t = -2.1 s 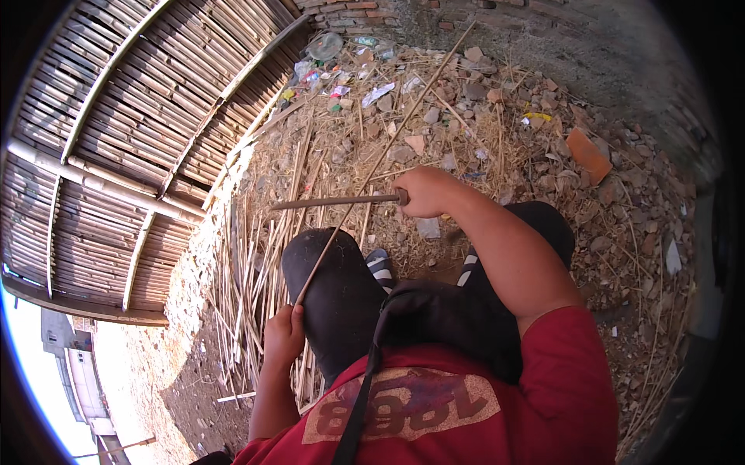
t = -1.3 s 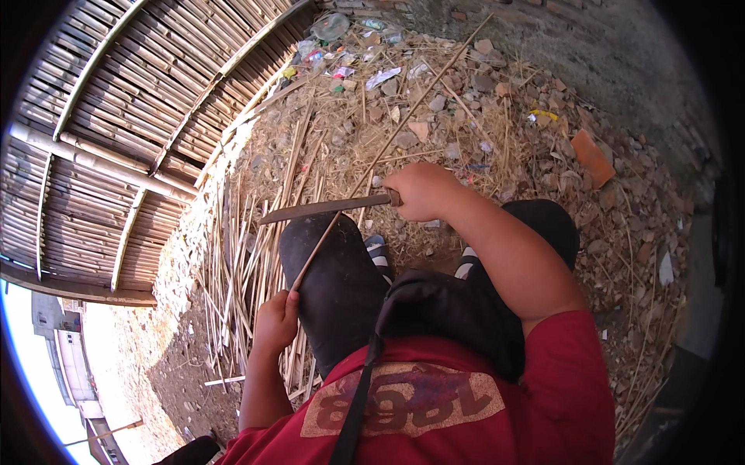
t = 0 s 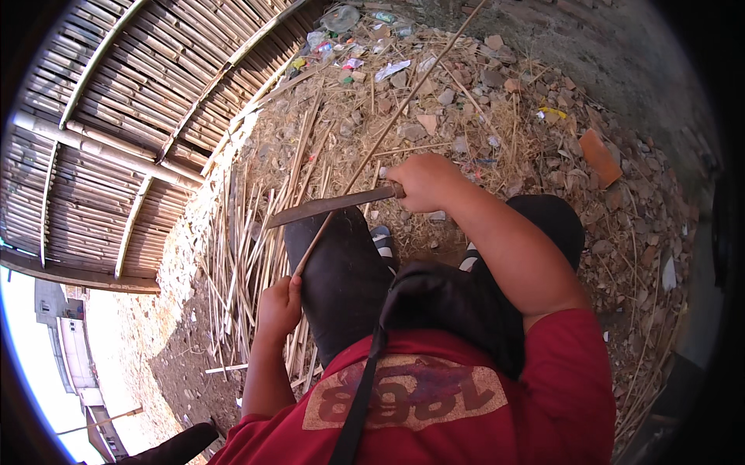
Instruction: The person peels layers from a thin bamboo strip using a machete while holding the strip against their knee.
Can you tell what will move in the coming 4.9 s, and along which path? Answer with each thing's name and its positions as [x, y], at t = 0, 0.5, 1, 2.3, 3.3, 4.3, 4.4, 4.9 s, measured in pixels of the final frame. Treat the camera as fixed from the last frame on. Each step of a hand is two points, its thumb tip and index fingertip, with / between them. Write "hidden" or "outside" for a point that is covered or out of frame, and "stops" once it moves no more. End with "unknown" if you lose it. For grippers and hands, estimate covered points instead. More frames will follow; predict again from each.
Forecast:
machete with wooden handle: [343, 201] [387, 120] [374, 146] [347, 184] [322, 194] [329, 183] [327, 213] [342, 181]
thin bamboo strip: [382, 137] [379, 142] [377, 149] [365, 153] [340, 160] [342, 152] [348, 154] [351, 153]
left hand: [296, 276]/[291, 294] [294, 279]/[289, 296] [287, 287]/[289, 311] [293, 296]/[291, 312] [283, 316]/[282, 336] [293, 294]/[291, 308] [294, 295]/[288, 310] [293, 285]/[288, 300]
right hand: [409, 195]/[410, 186] [436, 161]/[433, 153] [428, 177]/[432, 164] [402, 190]/[410, 175] [375, 180]/[377, 170] [385, 190]/[387, 179] [385, 196]/[386, 185] [397, 183]/[397, 176]

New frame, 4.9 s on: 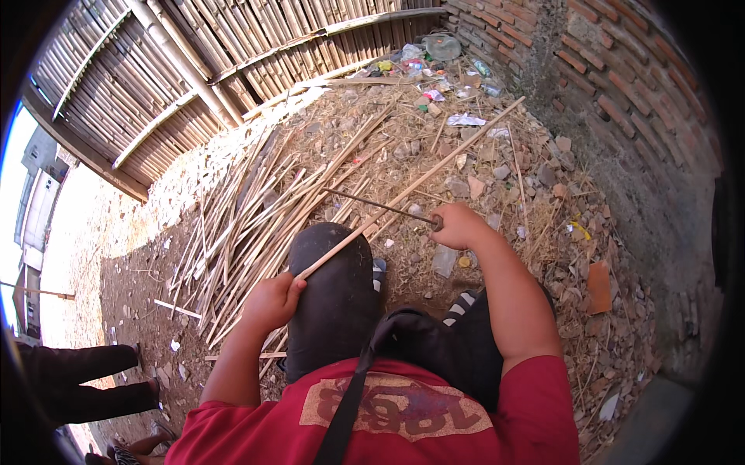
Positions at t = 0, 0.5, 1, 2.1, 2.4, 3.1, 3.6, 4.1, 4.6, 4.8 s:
machete with wooden handle: [388, 208] [371, 208] [386, 201] [409, 180] [403, 200] [443, 147] [519, 124] [585, 160] [615, 181] [610, 179]
thin bamboo strip: [410, 189] [404, 179] [401, 194] [386, 232] [386, 214] [390, 132] [442, 39] [577, 99] [563, 82] [519, 73]
left hand: [300, 282]/[287, 292] [299, 281]/[286, 292] [293, 298]/[281, 311] [261, 270]/[241, 272] [246, 221]/[224, 216] [247, 133]/[192, 103] [444, 223]/[439, 188] [495, 224]/[487, 213] [491, 136]/[482, 136] [451, 109]/[439, 111]
right hand: [436, 235]/[438, 228] [425, 236]/[423, 228] [431, 233]/[433, 225] [449, 213]/[462, 204] [447, 233]/[445, 220] [465, 199]/[478, 196] [495, 181]/[503, 185] [531, 178]/[536, 181] [572, 168]/[574, 173] [570, 169]/[570, 173]

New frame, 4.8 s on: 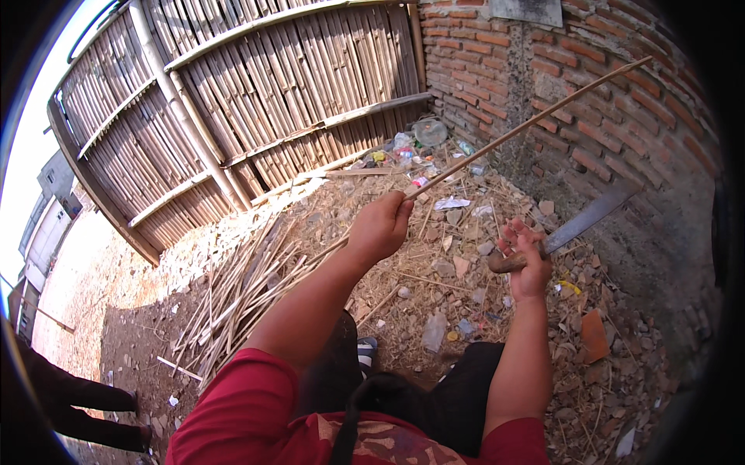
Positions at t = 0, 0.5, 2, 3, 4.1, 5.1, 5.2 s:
machete with wooden handle: [565, 234] [504, 214] [361, 295] [425, 248] [414, 252] [408, 254] [406, 254]
thin bamboo strip: [466, 162] [383, 227] [368, 297] [382, 297] [377, 293] [371, 302] [371, 302]
left hand: [409, 204]/[401, 206] [283, 327]/[275, 340] [271, 380]/[266, 388] [272, 374]/[262, 382] [275, 375]/[266, 384] [278, 368]/[270, 377] [278, 368]/[269, 377]
right hand: [523, 236]/[525, 239] [476, 245]/[484, 252] [413, 305]/[417, 294] [449, 287]/[453, 280] [433, 291]/[445, 278] stops

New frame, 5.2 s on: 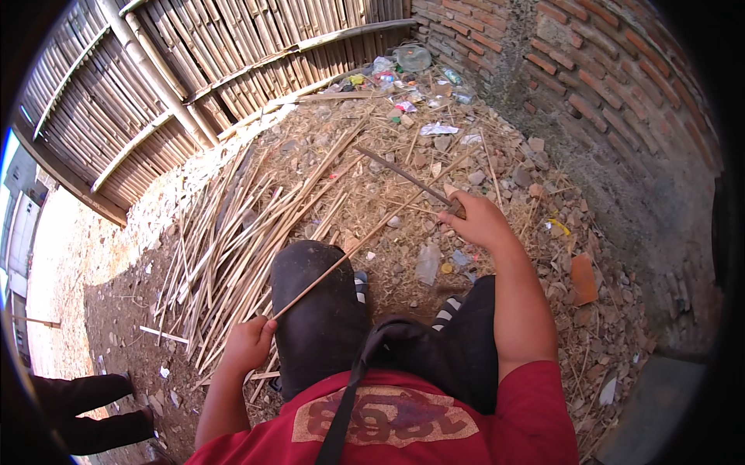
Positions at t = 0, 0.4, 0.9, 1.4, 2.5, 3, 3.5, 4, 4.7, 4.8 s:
machete with wooden handle: [412, 179] [415, 177] [432, 166] [405, 188] [431, 167] [382, 212] [426, 173] [423, 171] [398, 189] [398, 186]
thin bamboo strip: [372, 234] [376, 233] [377, 227] [381, 223] [376, 229] [376, 231] [377, 229] [374, 218] [368, 225] [369, 224]
left hand: [273, 322]/[264, 334] [272, 318]/[264, 329] [271, 316]/[263, 328] [268, 316]/[262, 333] [270, 313]/[259, 325] [268, 312]/[257, 324] [269, 311]/[257, 323] stops
right hand: [442, 219]/[453, 207] [443, 226]/[447, 215] [454, 218]/[457, 205] [452, 219]/[459, 211] [456, 217]/[460, 211] [443, 231]/[440, 221] [450, 224]/[450, 215] [447, 223]/[449, 215] [436, 233]/[438, 226] [435, 232]/[437, 223]

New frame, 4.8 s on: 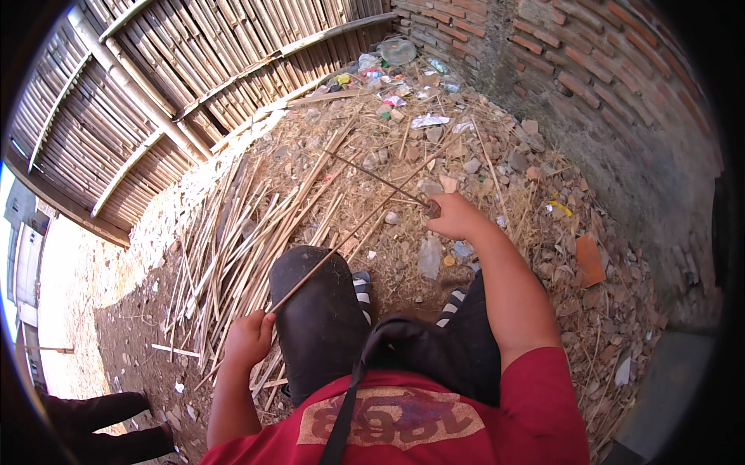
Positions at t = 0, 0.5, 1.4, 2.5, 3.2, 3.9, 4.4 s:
machete with wooden handle: [388, 184] [365, 221] [397, 154] [377, 189] [366, 220] [360, 215] [363, 210]
thin bamboo strip: [362, 224] [364, 228] [386, 221] [368, 219] [359, 218] [356, 218] [357, 212]
right hand: [429, 226]/[431, 217] [426, 236]/[427, 225] [418, 218]/[419, 209] [415, 231]/[422, 220] [413, 244]/[420, 230] [409, 247]/[414, 235] [410, 244]/[412, 233]

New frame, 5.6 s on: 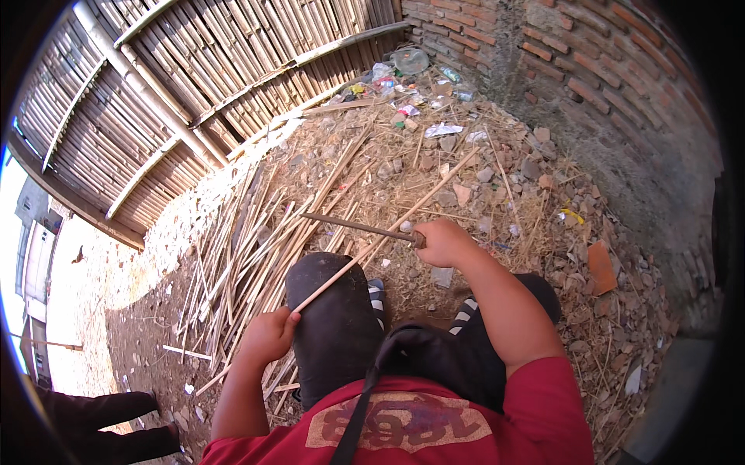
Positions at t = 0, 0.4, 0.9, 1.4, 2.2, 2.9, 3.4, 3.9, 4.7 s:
machete with wooden handle: [369, 229] [373, 231] [401, 188] [377, 219] [389, 206] [371, 229] [397, 196] [365, 231] [368, 240]
thin bamboo strip: [370, 248] [368, 243] [370, 217] [370, 219] [373, 219] [369, 223] [380, 219] [371, 222] [374, 225]
right hand: [428, 245]/[428, 237] [431, 247]/[430, 236] [432, 236]/[438, 227] [417, 248]/[428, 233] [429, 243]/[433, 234] [428, 250]/[426, 241] [433, 241]/[433, 232] [421, 257]/[422, 244] [426, 258]/[423, 243]

